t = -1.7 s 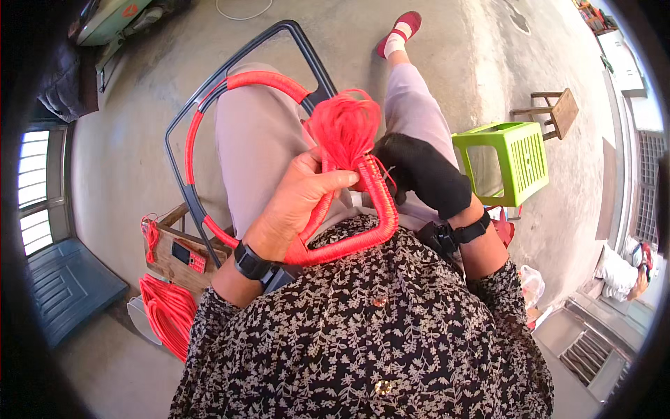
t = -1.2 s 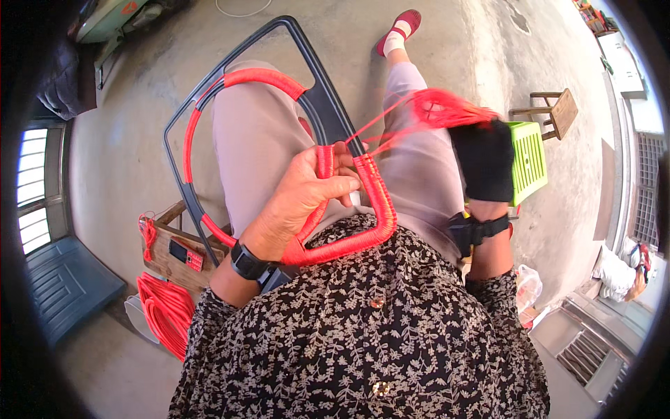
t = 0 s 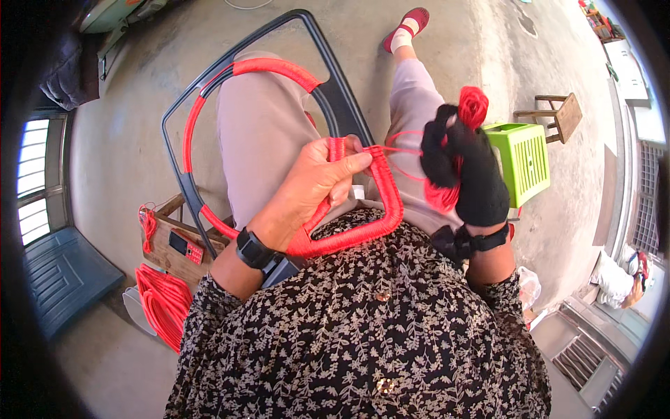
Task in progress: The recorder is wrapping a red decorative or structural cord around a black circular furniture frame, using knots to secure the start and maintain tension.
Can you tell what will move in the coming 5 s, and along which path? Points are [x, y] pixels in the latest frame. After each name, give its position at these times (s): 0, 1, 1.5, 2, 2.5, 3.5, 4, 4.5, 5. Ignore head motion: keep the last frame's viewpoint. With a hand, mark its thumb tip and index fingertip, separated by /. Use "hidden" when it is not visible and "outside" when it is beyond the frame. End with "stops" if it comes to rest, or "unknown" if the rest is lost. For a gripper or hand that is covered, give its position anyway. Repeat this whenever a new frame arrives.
black furniture frame partly wrapped in red cord: [337, 105] [333, 100] [333, 101] [335, 103] [342, 109] [333, 96] [325, 104] [329, 90] [331, 103]
small bundle of red cord: [455, 152] [351, 156] [482, 126] [416, 169] [412, 156] [458, 156] [362, 116] [325, 132] [504, 154]
left hand: [368, 151]/[363, 157] [325, 117]/[363, 139] [352, 144]/[357, 152] [356, 145]/[361, 153] [365, 153]/[364, 161] [374, 142]/[369, 159] [329, 130]/[343, 132] [362, 162]/[360, 134] [359, 160]/[356, 155]
right hand: [449, 126]/[442, 144] [358, 182]/[350, 126] [485, 115]/[483, 108] [400, 153]/[397, 166] [391, 133]/[389, 144] [458, 123]/[442, 125] [386, 162]/[361, 138] [369, 174]/[356, 172] [519, 134]/[507, 119]

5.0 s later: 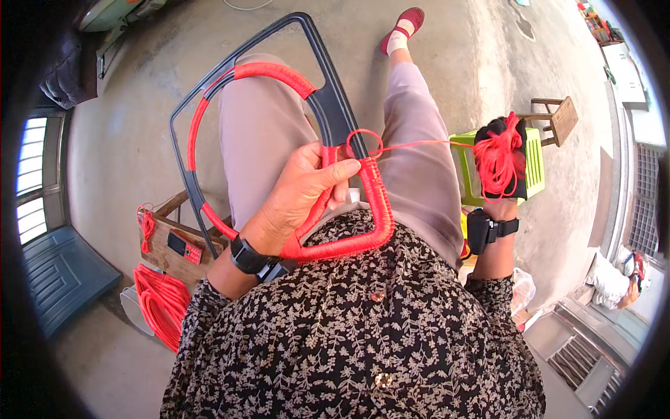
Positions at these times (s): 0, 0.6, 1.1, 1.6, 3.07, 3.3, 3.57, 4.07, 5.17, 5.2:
black furniture frame partly wrapped in red cord: [330, 108] [328, 107] [324, 107] [332, 110] [325, 106] [321, 105] [327, 104] [334, 108] [319, 89] [320, 88]
small bundle of red cord: [498, 157] [440, 204] [448, 187] [422, 186] [496, 126] [497, 140] [396, 171] [414, 154] [313, 133] [314, 132]
left hand: [356, 164]/[353, 158] [355, 155]/[348, 156] [344, 156]/[344, 154] [350, 164]/[348, 151] [345, 148]/[352, 159] [342, 148]/[348, 153] [344, 146]/[349, 150] [352, 156]/[353, 159] [337, 154]/[336, 135] [334, 152]/[334, 134]
right hand: [514, 138]/[502, 124] [423, 177]/[418, 159] [448, 168]/[438, 154] [421, 192]/[413, 177] [482, 120]/[481, 117] [506, 121]/[493, 111] [383, 161]/[378, 159] [419, 109]/[412, 127] [439, 113]/[421, 103] [438, 113]/[418, 108]

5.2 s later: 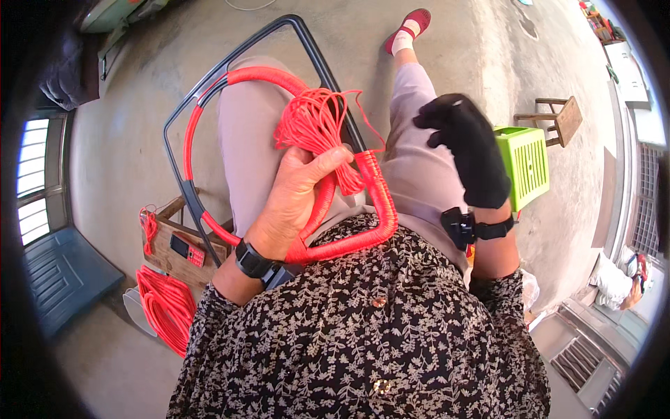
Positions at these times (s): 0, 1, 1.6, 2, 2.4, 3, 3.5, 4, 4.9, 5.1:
black furniture frame partly wrapped in red cord: [329, 89] [328, 106] stops
small bundle of red cord: [322, 134] [488, 142] [513, 145] [404, 155] [432, 162] [346, 173] [408, 138] [412, 160] [431, 118] [370, 113]
left hand: [342, 155]/[342, 136] [356, 155]/[355, 156] [357, 151]/[354, 152] [360, 154]/[357, 155] [352, 145]/[354, 157] [325, 120]/[358, 145] [346, 142]/[356, 154] [353, 143]/[362, 154] [345, 145]/[346, 149] [334, 137]/[343, 136]
right hand: [448, 116]/[428, 110] [504, 123]/[486, 111] [505, 123]/[502, 126] [383, 156]/[381, 162] [436, 146]/[425, 149] [396, 136]/[401, 93] [432, 139]/[430, 122] [398, 153]/[394, 162] [436, 98]/[434, 98] [390, 136]/[377, 123]

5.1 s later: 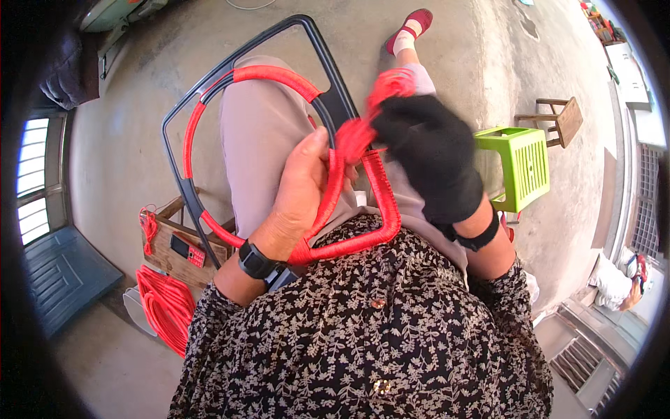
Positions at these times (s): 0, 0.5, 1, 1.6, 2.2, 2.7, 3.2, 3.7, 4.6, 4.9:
black furniture frame partly wrapped in red cord: [334, 107] [325, 98] [331, 105] [335, 107] [333, 107] [334, 107] [336, 107] [339, 106] [335, 109] [335, 130]
small bundle of red cord: [372, 115] [347, 136] [430, 125] [404, 156] [442, 151] [354, 161] [404, 144] [464, 139] [443, 117] [342, 114]
left hand: [335, 139]/[344, 138] [351, 170]/[358, 137] [360, 172]/[362, 148] [362, 152]/[359, 156] [334, 132]/[350, 147] [331, 127]/[366, 150] [328, 134]/[337, 135] [358, 143]/[366, 155] [341, 141]/[343, 150] [333, 136]/[342, 138]
right hand: [392, 138]/[379, 125] [383, 159]/[368, 160] [450, 119]/[447, 105] [389, 144]/[385, 154] [448, 149]/[434, 134] [400, 110]/[409, 75] [402, 147]/[399, 127] [460, 118]/[448, 121] [441, 95]/[440, 91] [384, 155]/[359, 139]

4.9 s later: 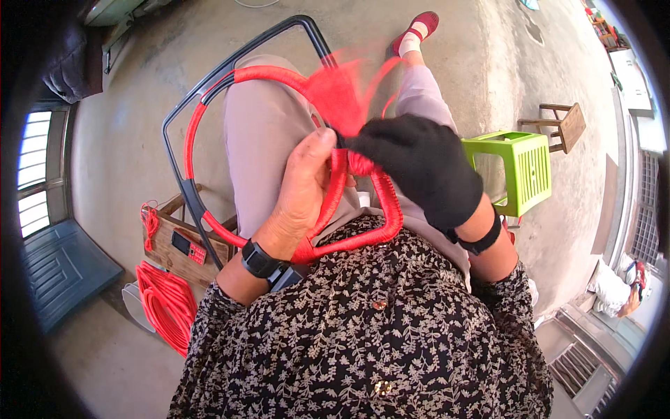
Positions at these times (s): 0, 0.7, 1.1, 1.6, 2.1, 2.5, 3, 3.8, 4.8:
black furniture frame partly wrapped in red cord: [338, 131] [334, 108] [332, 107] [336, 107] stops
small bundle of red cord: [345, 115] [391, 136] [496, 124] [419, 154] [533, 166] [385, 196] [349, 158] [492, 134] [409, 165]
left hand: [336, 137]/[345, 139] [368, 168]/[361, 145] [357, 151]/[359, 154] [363, 150]/[358, 156] [347, 131]/[365, 158] [321, 124]/[352, 140] [324, 128]/[353, 135] [354, 147]/[360, 153] [363, 150]/[361, 156]
right hand: [386, 157]/[362, 141] [421, 125]/[417, 122] [510, 109]/[500, 100] [393, 139]/[393, 147] [549, 153]/[543, 145] [399, 196]/[390, 177] [386, 146]/[390, 94] [485, 113]/[480, 109] [396, 147]/[389, 146]

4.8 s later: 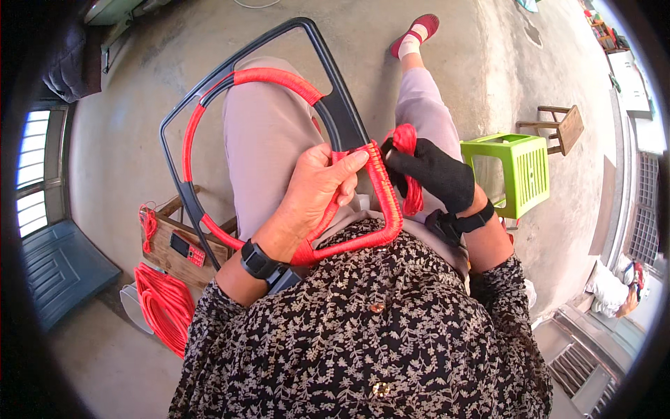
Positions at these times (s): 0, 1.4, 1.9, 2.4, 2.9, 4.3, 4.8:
black furniture frame partly wrapped in red cord: [338, 110] [350, 125] [359, 130] [354, 132] [353, 132] [340, 130] [353, 129]
small bundle of red cord: [408, 168] [402, 158] [406, 163] [403, 168] [403, 166] [391, 164] [405, 164]
left hand: [363, 153]/[361, 158] [90, 346]/[120, 249] unknown
right hand: [396, 150]/[388, 148] [371, 154]/[375, 161] [376, 159]/[378, 164] [376, 160]/[378, 166] [377, 161]/[378, 168] [364, 158]/[363, 161] [375, 159]/[377, 161]

